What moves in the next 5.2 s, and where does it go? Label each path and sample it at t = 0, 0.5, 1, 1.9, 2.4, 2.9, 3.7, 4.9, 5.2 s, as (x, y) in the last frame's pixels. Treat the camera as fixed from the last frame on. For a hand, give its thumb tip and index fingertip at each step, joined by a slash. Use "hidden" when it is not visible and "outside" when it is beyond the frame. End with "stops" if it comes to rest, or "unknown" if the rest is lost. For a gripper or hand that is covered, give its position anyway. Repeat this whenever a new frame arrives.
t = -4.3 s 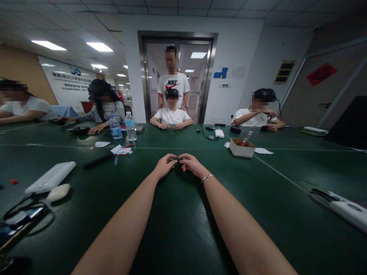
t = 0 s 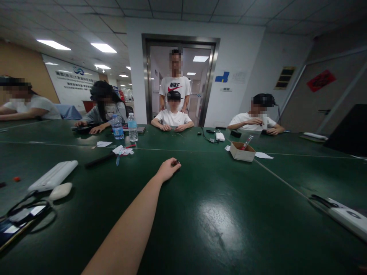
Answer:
left hand: (181, 165)/(180, 164) (180, 165)/(178, 163) (181, 166)/(178, 163) (177, 159)/(175, 158) (177, 159)/(176, 160) (177, 158)/(175, 160) (176, 159)/(175, 162) stops

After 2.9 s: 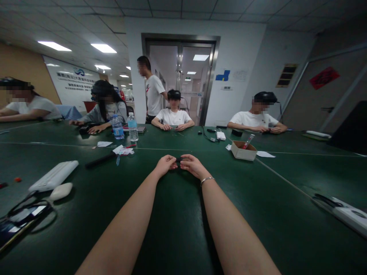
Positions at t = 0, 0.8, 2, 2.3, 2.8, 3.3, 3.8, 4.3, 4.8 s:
left hand: (177, 158)/(175, 160) (176, 158)/(175, 161) (175, 157)/(175, 164) (175, 156)/(175, 164) (175, 156)/(176, 164) (177, 160)/(177, 159) (177, 162)/(177, 164) (176, 159)/(174, 168) (175, 157)/(173, 167)

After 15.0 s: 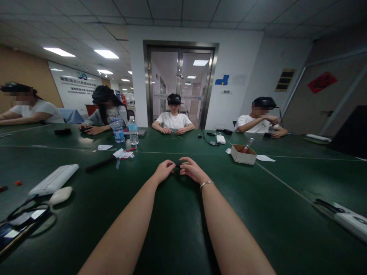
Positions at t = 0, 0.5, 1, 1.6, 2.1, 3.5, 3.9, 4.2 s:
right hand: (179, 165)/(180, 160) (178, 163)/(179, 163) (177, 164)/(179, 160) (177, 164)/(178, 160) (178, 164)/(178, 161) (179, 163)/(178, 162) (178, 168)/(176, 163) (174, 173)/(173, 168)

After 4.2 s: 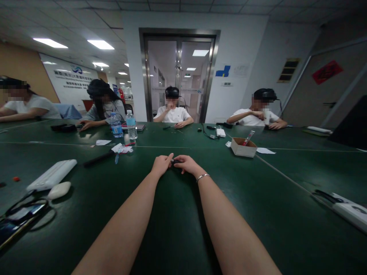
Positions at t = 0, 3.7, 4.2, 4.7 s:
small black device: (174, 161) (182, 158) stops
right hand: (173, 166)/(173, 162) (181, 161)/(179, 160) stops

